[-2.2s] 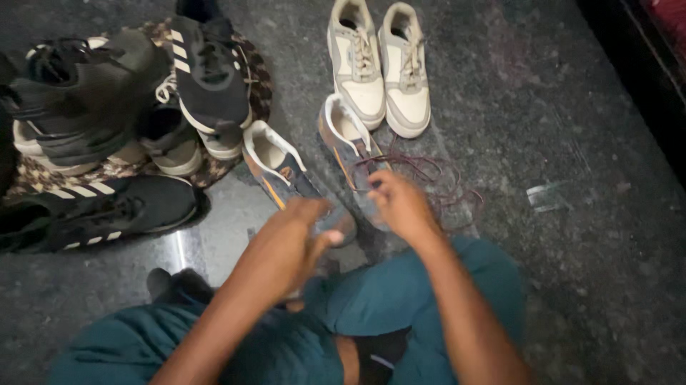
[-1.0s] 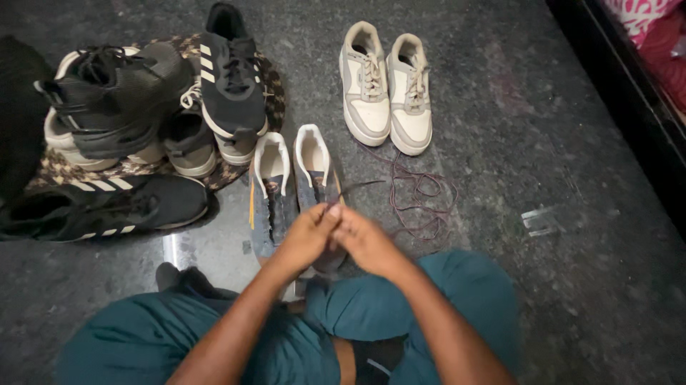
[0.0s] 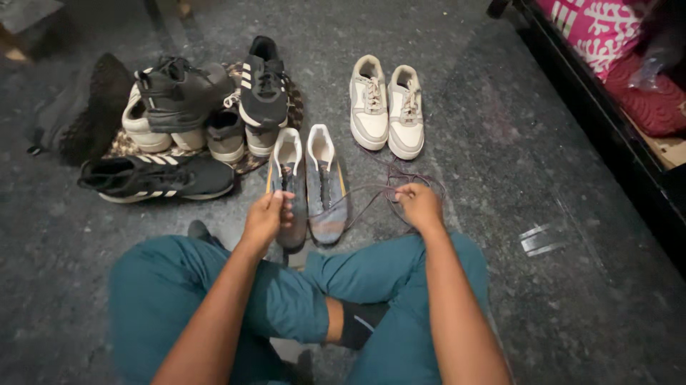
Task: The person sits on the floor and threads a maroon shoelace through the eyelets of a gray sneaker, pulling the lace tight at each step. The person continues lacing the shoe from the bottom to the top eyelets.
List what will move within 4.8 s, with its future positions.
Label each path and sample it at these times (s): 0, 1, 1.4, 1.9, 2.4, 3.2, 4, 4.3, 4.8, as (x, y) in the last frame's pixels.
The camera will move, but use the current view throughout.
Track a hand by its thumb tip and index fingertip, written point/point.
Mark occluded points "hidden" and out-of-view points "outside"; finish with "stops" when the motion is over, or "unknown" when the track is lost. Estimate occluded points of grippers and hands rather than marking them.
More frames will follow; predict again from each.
maroon shoelace: (370, 192) (384, 219) (380, 228) (371, 243) (382, 243) (372, 210) (360, 204) (366, 208) (331, 202)
left hand: (278, 193)/(292, 199) (346, 223)/(347, 222) (329, 234)/(328, 234) (332, 221)/(335, 225) (352, 212)/(357, 212) (313, 183)/(325, 180) (323, 183)/(327, 174) (325, 184)/(329, 172) (259, 146)/(273, 152)
right hand: (397, 196)/(400, 191) (343, 238)/(345, 209) (335, 248)/(334, 253) (372, 246)/(381, 239) (371, 187)/(378, 174) (356, 228)/(353, 232) (345, 226)/(346, 208) (343, 202)/(333, 215) (351, 205)/(344, 219)

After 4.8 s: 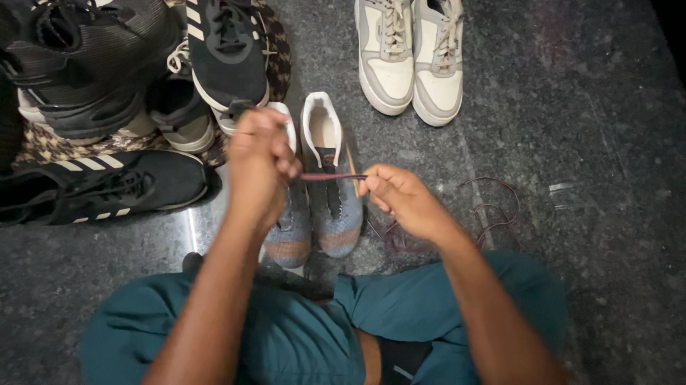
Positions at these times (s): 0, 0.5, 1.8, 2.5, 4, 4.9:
maroon shoelace: (348, 178) (359, 153) (396, 234) (367, 162) (352, 192) (372, 197)
left hand: (266, 109)/(282, 117) (235, 99)/(254, 113) (374, 203)/(367, 184) (325, 153)/(332, 151) (392, 210)/(396, 207) (318, 147)/(325, 141)
right hand: (370, 181)/(362, 196) (403, 166)/(396, 184) (382, 195)/(381, 206) (404, 180)/(402, 197) (418, 192)/(397, 174) (333, 229)/(334, 225)

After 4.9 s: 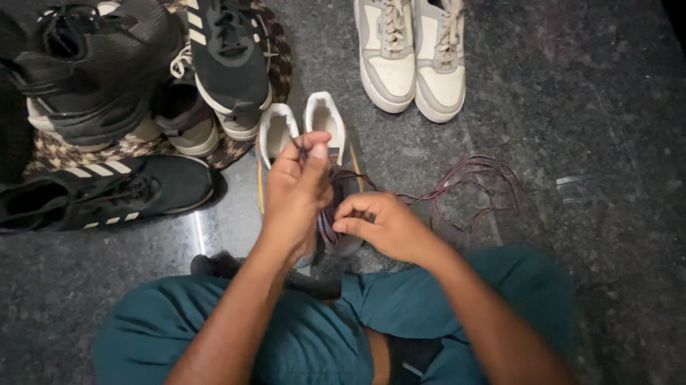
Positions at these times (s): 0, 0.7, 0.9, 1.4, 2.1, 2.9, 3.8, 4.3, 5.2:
maroon shoelace: (375, 195) (449, 190) (456, 186) (457, 196) (380, 224) (413, 200) (357, 213) (396, 227) (349, 226)
maroon shoelace: hidden hidden hidden hidden hidden hidden (455, 190) (457, 207) (464, 205)
left hand: (320, 146)/(326, 140) (347, 230)/(325, 212) (378, 244)/(367, 237) (402, 238)/(397, 233) (366, 168)/(369, 168) (373, 191)/(372, 174) (299, 176)/(309, 173) (326, 242)/(332, 214) (333, 195)/(334, 171)
right hand: (337, 227)/(338, 223) (548, 125)/(551, 118) (547, 118)/(544, 110) (596, 118)/(586, 115) (417, 143)/(411, 146) (508, 134)/(498, 123) (367, 227)/(368, 229) (483, 182)/(489, 180) (349, 221)/(366, 223)

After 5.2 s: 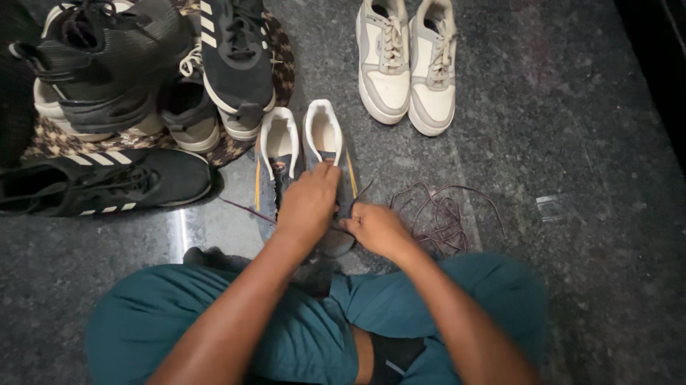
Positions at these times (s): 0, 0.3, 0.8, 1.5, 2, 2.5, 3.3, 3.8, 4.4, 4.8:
gray sneaker with orange stripe: (333, 173) (332, 166) (340, 145) (332, 145) stops
maroon shoelace: (343, 227) (344, 222) (362, 232) (372, 240) (363, 232) (368, 235) (364, 234) (357, 233) stops
left hand: (330, 195)/(333, 172) (331, 174)/(330, 149) (352, 156)/(339, 142) (361, 157)/(372, 172) (366, 161)/(372, 176) (337, 185)/(336, 175) (340, 192)/(346, 187) (348, 196)/(343, 190) stops
right hand: (343, 222)/(359, 225) (348, 202)/(363, 203) (367, 179)/(365, 186) (353, 188)/(351, 188) (362, 178)/(359, 180) (364, 201)/(367, 201) (360, 200)/(364, 202) (358, 196)/(365, 194) (361, 198)/(366, 201) (358, 196)/(364, 193)

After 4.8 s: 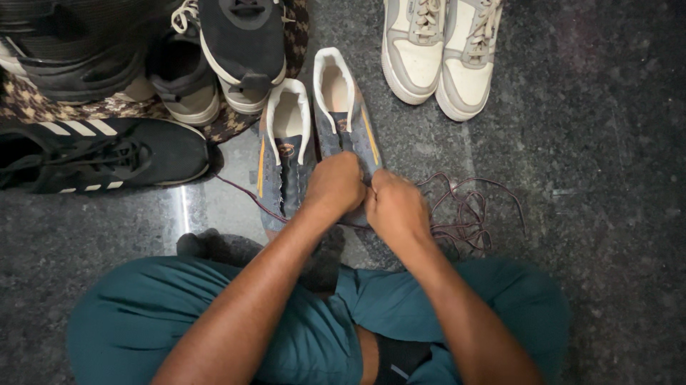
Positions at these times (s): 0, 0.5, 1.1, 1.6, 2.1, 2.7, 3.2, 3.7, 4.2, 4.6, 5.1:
gray sneaker with orange stripe: (345, 130) (351, 130) (349, 132) (353, 123) (353, 122) (368, 138) (373, 149) (381, 148) stops
maroon shoelace: (362, 226) (365, 226) (371, 226) (377, 230) (376, 227) (381, 228) (372, 165) (379, 185) (372, 208) (393, 193) (429, 204)
maroon shoelace: (469, 212) (469, 212) (469, 212) (469, 212) (469, 212) (469, 212) (469, 212) (469, 212) (469, 212) (437, 221) (461, 203)
left hand: (358, 184)/(350, 178) (363, 188)/(355, 181) (357, 180)/(364, 175) (358, 169)/(358, 165) (359, 175)/(361, 164) (364, 178)/(366, 176) (315, 105)/(324, 94) (252, 38)/(246, 35) (342, 232)/(335, 224) (319, 151)/(320, 152) (400, 200)/(412, 205)
right hand: (371, 190)/(379, 188) (378, 192)/(381, 192) (378, 198)/(382, 188) (389, 177)/(390, 162) (369, 179)/(385, 157) (383, 162)/(391, 143) (389, 172)/(394, 144) (396, 168)/(403, 145) (385, 181)/(405, 168) (466, 191)/(477, 181) (471, 148)/(465, 133)

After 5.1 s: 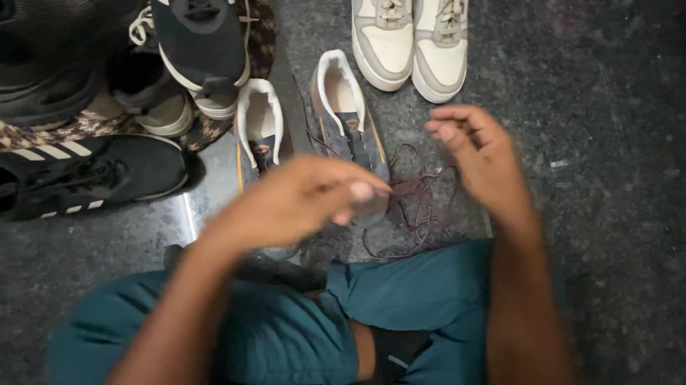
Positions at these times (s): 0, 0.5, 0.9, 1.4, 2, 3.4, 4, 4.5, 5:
gray sneaker with orange stripe: (349, 133) (349, 133) (349, 133) (350, 133) (352, 136) (333, 133) stops
maroon shoelace: (402, 192) (387, 177) (379, 221) (380, 232) (381, 238) (412, 210) (410, 211) (409, 211) (384, 226)
left hand: (370, 192)/(385, 195) (309, 147)/(302, 145) (362, 191)/(362, 185) (356, 172)/(362, 161) (354, 168)/(355, 161) (340, 175)/(341, 171) (341, 174)/(341, 172) (351, 183)/(351, 174) (350, 182)/(354, 181)
right hand: (444, 131)/(438, 116) (437, 181)/(430, 186) (359, 197)/(353, 178) (373, 210)/(376, 205) (363, 203)/(373, 203) (351, 190)/(364, 189) (346, 189)/(361, 192) (360, 186)/(365, 176) (360, 194)/(369, 187)

